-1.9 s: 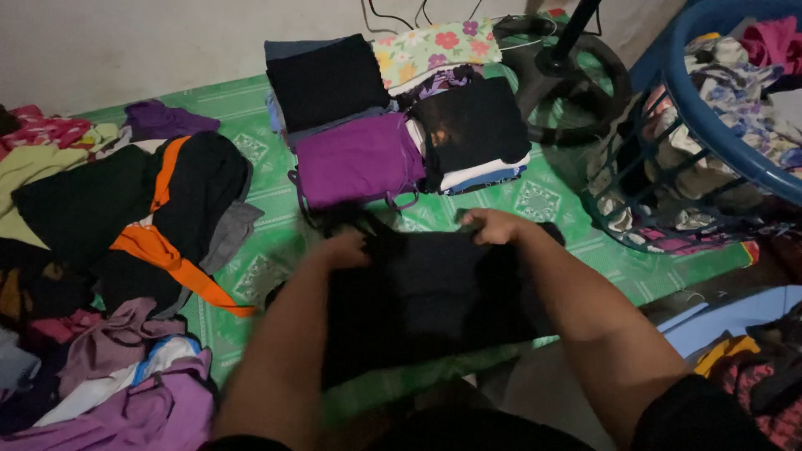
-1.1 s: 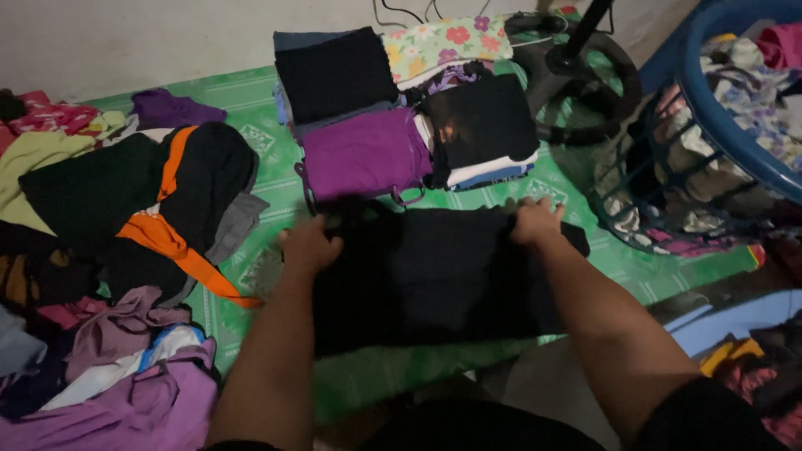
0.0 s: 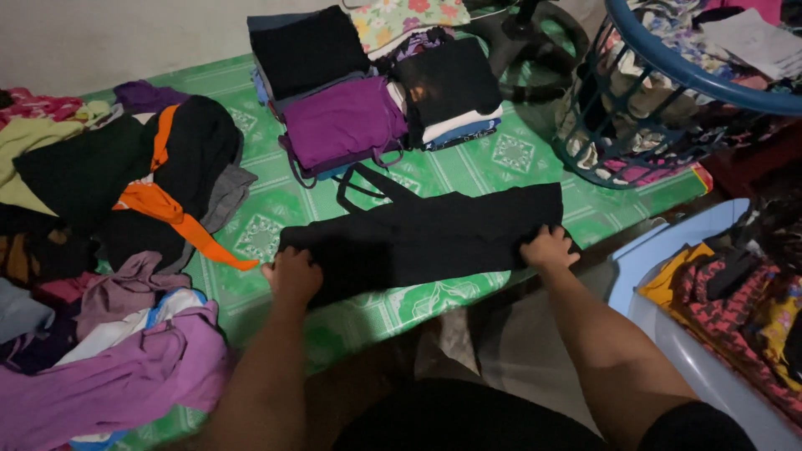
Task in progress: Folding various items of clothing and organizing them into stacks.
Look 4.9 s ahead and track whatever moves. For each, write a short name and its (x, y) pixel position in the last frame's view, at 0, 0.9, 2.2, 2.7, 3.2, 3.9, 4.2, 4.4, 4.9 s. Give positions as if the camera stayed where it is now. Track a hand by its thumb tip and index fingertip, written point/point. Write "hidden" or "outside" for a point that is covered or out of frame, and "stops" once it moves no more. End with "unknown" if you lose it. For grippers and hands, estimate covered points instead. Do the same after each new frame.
left hand: (313, 267)/(307, 257) (308, 252)/(279, 248) (309, 237)/(295, 243) (289, 231)/(297, 240) (250, 229)/(244, 226) (264, 267)/(254, 265) (281, 299)/(270, 289) (272, 286)/(264, 281) (275, 297)/(269, 292)
right hand: (522, 248)/(543, 225) (479, 263)/(480, 224) (414, 267)/(395, 234) (414, 269)/(394, 234) (413, 270)/(393, 235) (409, 272)/(391, 235) (406, 272)/(391, 236) (396, 274)/(379, 230) (400, 281)/(376, 245)

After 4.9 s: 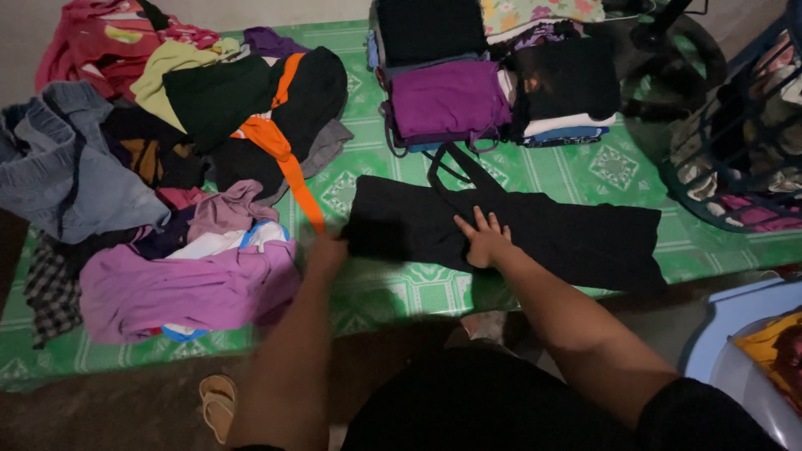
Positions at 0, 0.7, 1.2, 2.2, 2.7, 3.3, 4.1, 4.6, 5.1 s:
black strappy garment: (499, 234) (497, 233) (496, 235) (498, 243) (488, 240) (486, 226) (488, 223) (496, 225) (551, 225)
left hand: (346, 242)/(340, 236) (374, 237)/(367, 214) (376, 240)/(360, 237) (477, 227)/(477, 232) (424, 211)/(421, 216) (446, 236)/(434, 207) (372, 214)/(329, 207) (388, 196)/(370, 187) (501, 185)/(501, 188)
right hand: (471, 255)/(455, 215) (469, 255)/(452, 215) (453, 240)/(448, 212) (559, 165)/(537, 165) (584, 223)/(584, 218) (575, 241)/(604, 225) (512, 225)/(524, 204) (519, 226)/(530, 207) (514, 186)/(499, 188)

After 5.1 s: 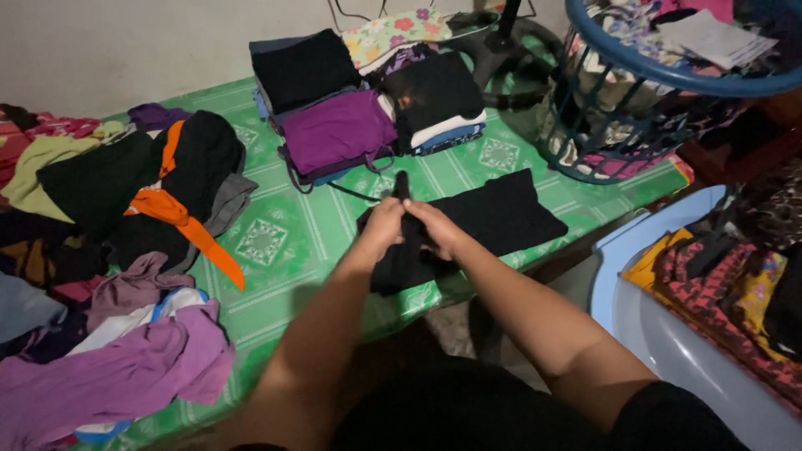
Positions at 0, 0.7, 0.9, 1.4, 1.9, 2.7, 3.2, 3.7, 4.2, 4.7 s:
black strappy garment: (457, 228) (461, 224) (459, 221) (453, 219) (452, 222) (455, 216) (476, 215) (465, 222) (447, 161) (435, 158)
left hand: (403, 203)/(407, 206) (417, 250)/(401, 217) (417, 262)/(400, 224) (413, 264)/(391, 227) (391, 214)/(382, 204) (448, 206)/(453, 196) (455, 241)/(446, 205) (441, 225)/(430, 229) (458, 201)/(443, 178) (387, 165)/(413, 184)
right hand: (411, 202)/(403, 207) (463, 211)/(470, 180) (468, 212)/(465, 193) (436, 246)/(436, 215) (425, 239)/(428, 216) (463, 198)/(458, 194) (506, 213)/(516, 207) (491, 234)/(508, 210) (462, 147)/(440, 160) (472, 171)/(449, 162)

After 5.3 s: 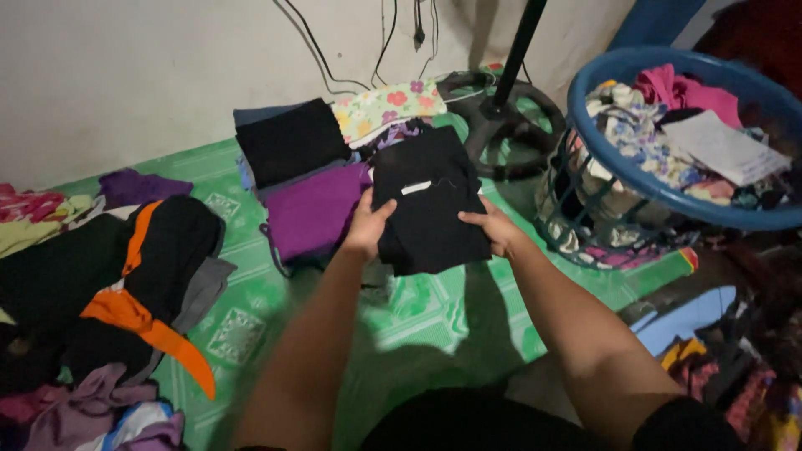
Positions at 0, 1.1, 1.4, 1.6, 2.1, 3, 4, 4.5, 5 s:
black strappy garment: (429, 203) (414, 155) (419, 149) (416, 147) (420, 165) stops
dark green top: (60, 269) (60, 269) (60, 269) (60, 269) (60, 269) (95, 276) (239, 359) (238, 369) (334, 370)
orange and white patterned top: (120, 308) (120, 308) (120, 308) (120, 308) (120, 308) (155, 293) (268, 346) (299, 303) (252, 340)
left hand: (394, 202)/(375, 186) (393, 184)/(372, 165) (374, 191)/(350, 173) (351, 205)/(325, 187) (237, 259)/(209, 247) (254, 277)/(252, 278) (324, 309)/(315, 294) (304, 368)/(271, 338) (328, 322)/(331, 314)
right hand: (460, 213)/(459, 193) (448, 172)/(447, 148) (425, 171)/(424, 150) (400, 187)/(398, 169) (322, 232)/(322, 213) (312, 284)/(308, 270) (374, 300)/(375, 297) (434, 261)/(438, 254) (355, 359)/(345, 298)

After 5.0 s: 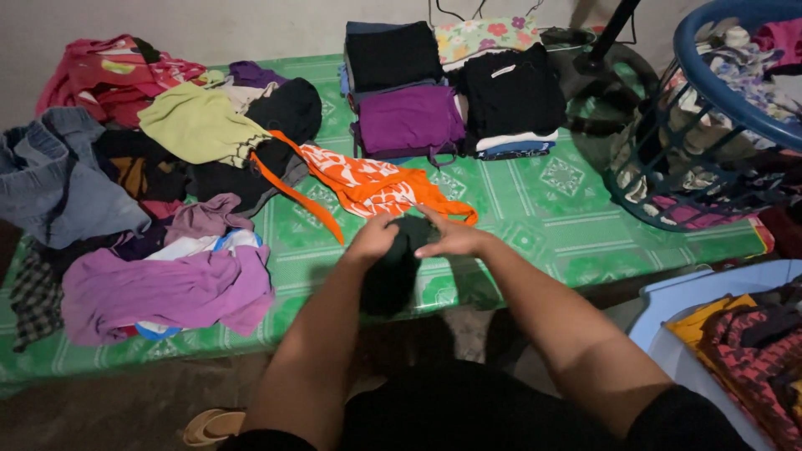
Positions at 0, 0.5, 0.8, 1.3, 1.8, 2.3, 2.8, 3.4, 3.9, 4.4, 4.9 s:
dark green top: (395, 263) (415, 259) (429, 213) (447, 182) (428, 181) (442, 195) (423, 151) (427, 111) (429, 123) (424, 104) (424, 104)
orange and white patterned top: (373, 188) (373, 188) (373, 188) (373, 188) (373, 188) (373, 188) (373, 188) (373, 188) (373, 188) (410, 162) (447, 183)
left hand: (395, 227)/(397, 223) (431, 230)/(417, 210) (444, 221)/(433, 197) (389, 193)/(424, 189) (406, 176)/(398, 160) (396, 232)/(397, 214) (389, 163)/(387, 161) (406, 110)/(368, 106) (391, 148)/(372, 132) (407, 238)/(404, 190) (417, 234)/(398, 197)
right hand: (417, 254)/(416, 206) (439, 213)/(438, 204) (450, 191)/(431, 192) (495, 163)/(461, 153) (473, 173)/(464, 171) (467, 164)/(467, 176) (457, 134)/(446, 125) (472, 125)/(464, 109) (471, 152)/(473, 126) (437, 215)/(435, 182) (483, 220)/(491, 210)

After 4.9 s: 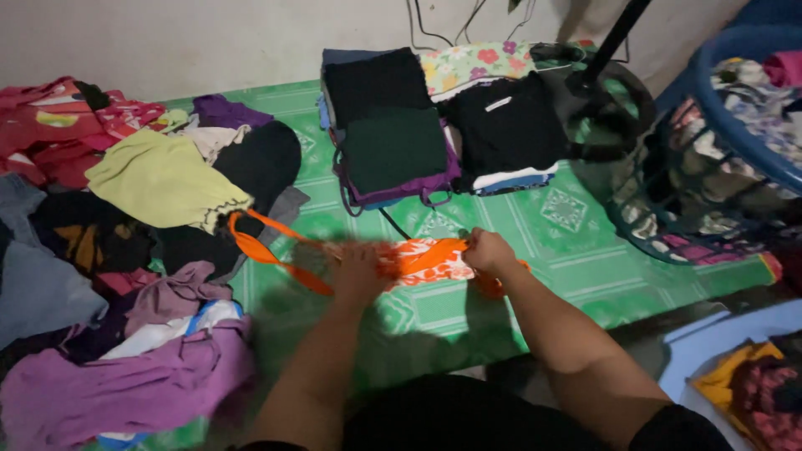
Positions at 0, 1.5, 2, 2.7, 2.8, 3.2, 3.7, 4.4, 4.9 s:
orange and white patterned top: (420, 262) (506, 306) (480, 315) (484, 317) (487, 316) (488, 307) (550, 343) (555, 355) (484, 311)
left hand: (395, 280)/(372, 241) (422, 236)/(412, 226) (382, 260)/(349, 252) (392, 267)/(392, 273) (379, 252)/(383, 257) (436, 317)/(430, 297) (442, 259)/(438, 258) (472, 273)/(455, 262) (390, 239)/(390, 236)
right hand: (463, 256)/(470, 244) (498, 258)/(493, 252) (499, 245)/(502, 236) (495, 261)/(493, 263) (501, 250)/(499, 252) (478, 308)/(473, 292) (478, 261)/(483, 245) (478, 226)/(466, 225) (490, 249)/(493, 236)

